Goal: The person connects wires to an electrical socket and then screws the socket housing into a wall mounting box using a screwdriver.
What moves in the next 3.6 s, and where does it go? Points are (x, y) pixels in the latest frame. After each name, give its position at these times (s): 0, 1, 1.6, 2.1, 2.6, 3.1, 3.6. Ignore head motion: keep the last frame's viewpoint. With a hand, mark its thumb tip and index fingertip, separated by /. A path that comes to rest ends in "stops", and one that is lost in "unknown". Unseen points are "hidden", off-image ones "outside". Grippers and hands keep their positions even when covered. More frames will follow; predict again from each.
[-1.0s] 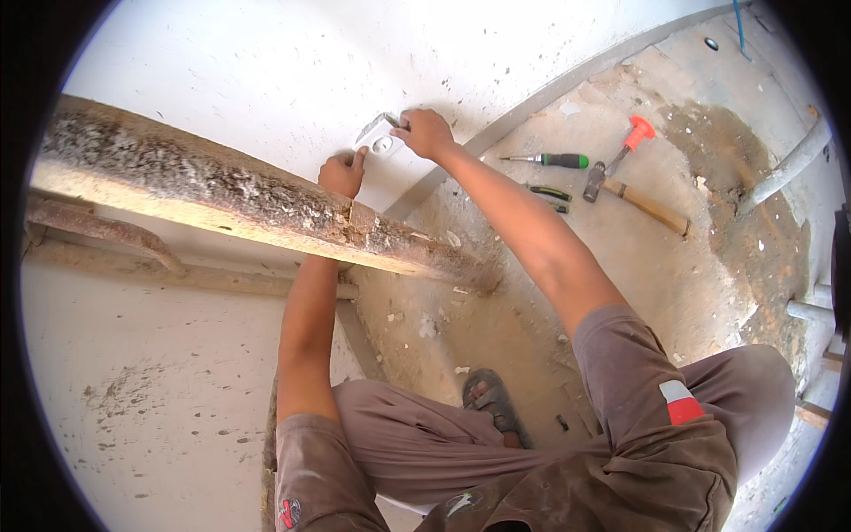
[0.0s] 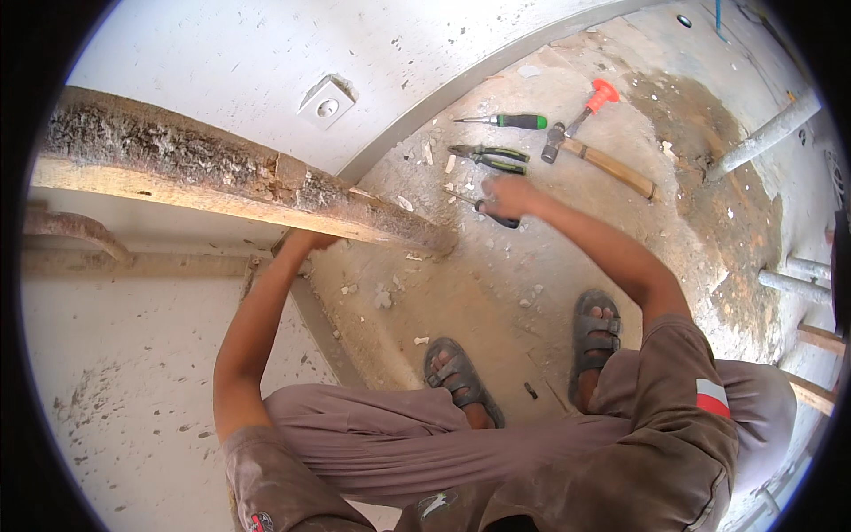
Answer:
green and black pliers: (489, 157) (473, 182) (482, 179) (580, 159) (542, 218) (548, 226) (557, 220)
black-handled screwdriver: (489, 210) (484, 168) (501, 140) (575, 124) (542, 216) (534, 263) (543, 263)
left hand: (354, 226)/(347, 224) (467, 172)/(485, 183) (487, 171)/(482, 183) (591, 151)/(588, 149) (524, 199)/(543, 199) (533, 240)/(541, 230) (542, 238)/(550, 232)
right hand: (492, 203)/(493, 190) (490, 179)/(489, 161) (503, 154)/(503, 137) (587, 142)/(575, 118) (544, 219)/(538, 210) (523, 132)/(515, 116) (510, 120)/(517, 117)

